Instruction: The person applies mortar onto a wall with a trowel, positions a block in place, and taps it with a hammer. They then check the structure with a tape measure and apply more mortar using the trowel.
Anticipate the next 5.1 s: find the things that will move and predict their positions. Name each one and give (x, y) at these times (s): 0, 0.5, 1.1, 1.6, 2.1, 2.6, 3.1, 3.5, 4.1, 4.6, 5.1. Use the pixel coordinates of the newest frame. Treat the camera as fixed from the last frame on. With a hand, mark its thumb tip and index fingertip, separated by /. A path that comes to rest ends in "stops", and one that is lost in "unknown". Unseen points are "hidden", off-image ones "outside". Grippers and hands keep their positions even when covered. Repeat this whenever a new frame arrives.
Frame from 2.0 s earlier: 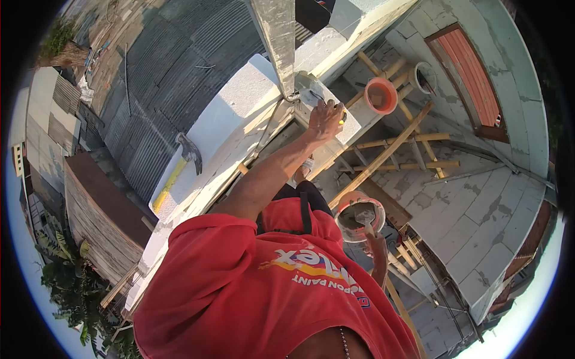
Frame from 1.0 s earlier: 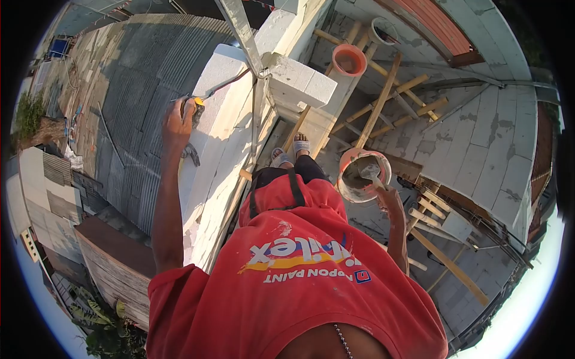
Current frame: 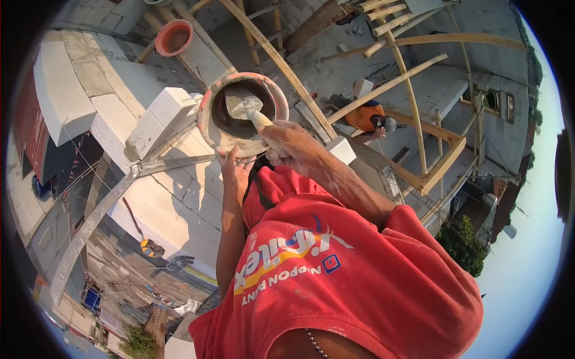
mortar-coated orange bucket: (243, 113) (244, 94) (229, 96) (217, 114) (189, 125) (191, 151) (192, 155) stops
trowel with wooden handle: (252, 113) (272, 101) (246, 111) (253, 119) (207, 113) (120, 130) (118, 155) (121, 157) (114, 147) (115, 134) (108, 154)
left hand: (237, 150)/(228, 145) (230, 125)/(219, 115) (214, 138)/(196, 119) (213, 158)/(196, 145) (193, 169)/(177, 158) (197, 188)/(194, 185) (200, 190)/(201, 186) (204, 191)/(199, 186) stops
right hand: (261, 127)/(261, 132) (302, 115)/(299, 97) (273, 137)/(265, 111) (294, 139)/(287, 130) (237, 102)/(242, 107) (126, 121)/(134, 117) (127, 151)/(126, 142) (128, 150)/(132, 143) (114, 135)/(127, 132) (108, 120)/(120, 111) (109, 148)/(116, 134)

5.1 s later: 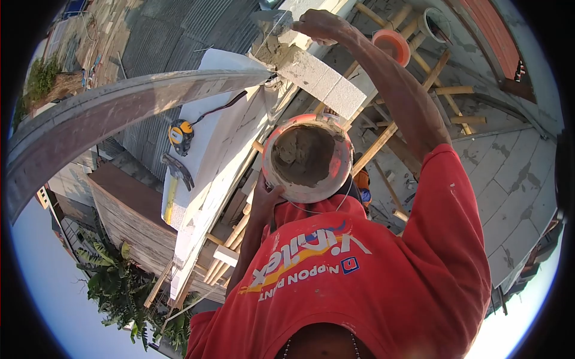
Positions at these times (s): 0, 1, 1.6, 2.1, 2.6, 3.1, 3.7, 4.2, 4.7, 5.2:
mortar-coated orange bucket: (307, 159) (300, 155) (312, 165) (317, 155) (298, 156) (278, 170) (276, 175) (285, 169) (303, 170) (308, 159)
trowel with wooden handle: (280, 22) (342, 97) (341, 168) (327, 180) (379, 139) (365, 129) (351, 119) (353, 122) (329, 180) (312, 191)
left hand: (283, 188)/(274, 165) (278, 180)/(267, 160) (288, 190)/(278, 161) (289, 185)/(280, 157) (274, 186)/(264, 163) (258, 200)/(249, 178) (256, 202)/(249, 182) (264, 194)/(254, 173) (281, 195)/(271, 166) (284, 189)/(274, 161)
right hand: (291, 26)/(307, 31) (352, 130)/(361, 111) (347, 199)/(352, 184) (342, 213)/(344, 196) (384, 187)/(385, 169) (363, 168)/(375, 152) (351, 156)/(361, 140) (352, 160)/(362, 145) (339, 207)/(346, 194) (334, 215)/(329, 207)

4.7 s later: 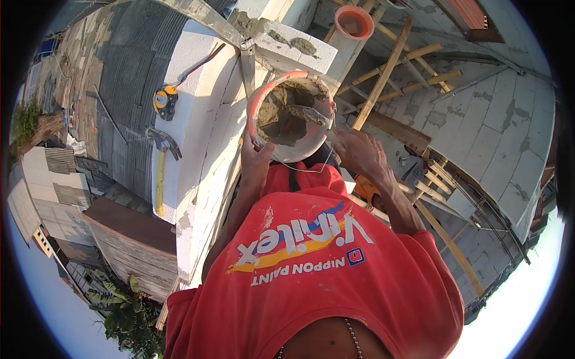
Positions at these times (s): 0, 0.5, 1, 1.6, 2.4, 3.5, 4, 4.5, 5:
mortar-coated orange bucket: (290, 117) (293, 103) (272, 120) (271, 124) (274, 123) (281, 104) (268, 118) (277, 117) (290, 111)
trowel with wooden handle: (319, 120) (304, 130) (341, 63) (329, 59) (327, 68) (326, 97) (294, 39) (318, 36) (315, 118)
left hand: (272, 144)/(258, 121) (275, 136)/(260, 115) (255, 149)/(241, 134) (256, 152)/(243, 140) (258, 149)/(247, 136) (263, 135)/(251, 118) (254, 149)/(242, 136) (261, 146)/(247, 132) (270, 140)/(255, 117)
right hand: (336, 145)/(340, 134) (333, 147)/(325, 147) (355, 96)/(357, 79) (347, 86)/(350, 74) (345, 100)/(349, 86) (359, 131)/(348, 123) (302, 63)/(304, 47) (331, 58)/(335, 53) (327, 145)/(328, 130)

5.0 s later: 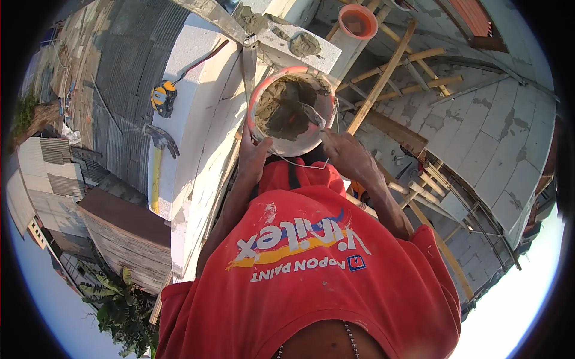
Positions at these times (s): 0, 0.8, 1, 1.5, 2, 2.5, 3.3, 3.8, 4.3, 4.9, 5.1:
mortar-coated orange bucket: (291, 111) (267, 125) (256, 141) (251, 147) (265, 137) (290, 132) (276, 121) (262, 131) (252, 154) stops
trowel with wooden handle: (316, 119) (335, 96) (306, 70) (298, 77) (327, 110) (293, 149) (330, 62) (338, 49) (301, 67) (302, 102) (312, 87)
left hand: (270, 141)/(255, 116) (246, 155)/(236, 137) (238, 170)/(229, 153) (234, 177)/(226, 161) (248, 161)/(237, 144) (268, 159)/(254, 128) (256, 151)/(245, 130) (246, 161)/(234, 143) (238, 186)/(227, 170) (239, 184)/(228, 168) (240, 183)/(231, 166)
right hand: (328, 148)/(329, 132) (337, 147)/(334, 128) (313, 105)/(320, 86) (312, 107)/(311, 87) (331, 141)/(339, 122) (297, 170)/(305, 171) (334, 96)/(337, 88) (333, 73)/(342, 65) (290, 91)/(305, 84) (298, 125)/(306, 114) (300, 111)/(302, 115)

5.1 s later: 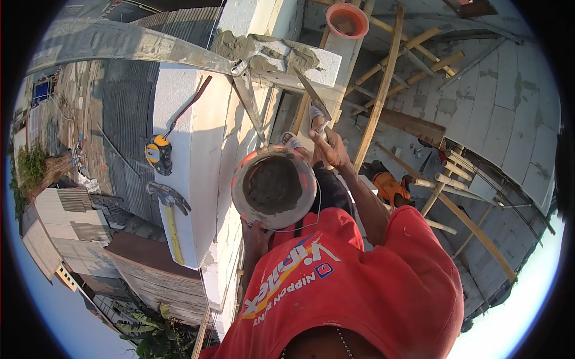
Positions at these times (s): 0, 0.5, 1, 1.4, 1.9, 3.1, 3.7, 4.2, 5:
mortar-coated orange bucket: (273, 187) (272, 184) (290, 164) (305, 151) (296, 140) (291, 146) (295, 131) (297, 127) (294, 137)
trowel with wooden handle: (319, 105) (313, 107) (321, 174) (294, 176) (332, 137) (229, 42) (285, 26) (315, 36) (260, 20)
left hand: (263, 223)/(250, 207) (260, 219)/(247, 202) (277, 200)/(258, 179) (290, 193)/(272, 168) (282, 179)/(265, 161) (287, 170)/(270, 159) (285, 165)/(269, 157) (287, 157)/(272, 151) (289, 171)/(272, 163)
right hand: (312, 136)/(315, 138) (313, 119)/(316, 137) (336, 200)/(346, 198) (298, 198)/(306, 193) (367, 153)/(355, 165) (251, 75)/(256, 69) (317, 44)/(313, 49) (345, 53)/(342, 57) (276, 9)/(272, 11)

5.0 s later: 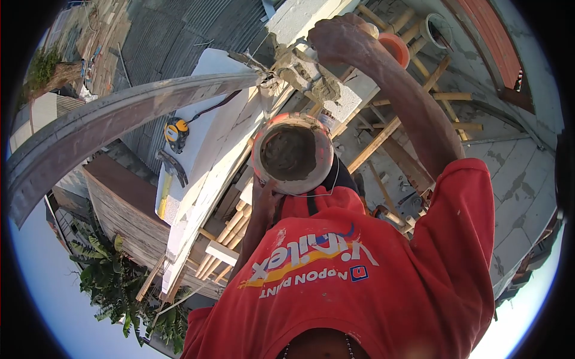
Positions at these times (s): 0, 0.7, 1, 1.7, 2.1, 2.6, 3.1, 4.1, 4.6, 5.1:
mortar-coated orange bucket: (292, 153) (286, 155) (285, 157) (298, 160) (307, 159) (297, 150) (294, 145) (301, 143) (308, 158) (334, 161)
trowel with wooden handle: (305, 49) (316, 70) (354, 83) (306, 174) (292, 177) (342, 164) (284, 58) (326, 84) (338, 180) (334, 185)
left hand: (277, 181)/(266, 165) (267, 181)/(260, 166) (267, 182)/(259, 165) (275, 188)/(267, 165) (282, 188)/(273, 162) (274, 177)/(269, 157) (276, 175)/(268, 160) (286, 171)/(275, 158) (283, 178)/(277, 160) (310, 170)/(308, 151)
right hand: (324, 46)/(320, 43) (352, 73)/(351, 69) (394, 100)/(392, 92) (327, 185)/(328, 174) (309, 203)/(314, 185) (357, 192)/(360, 174) (319, 71)/(315, 53) (357, 96)/(349, 77) (337, 203)/(338, 202) (363, 223)/(365, 220)

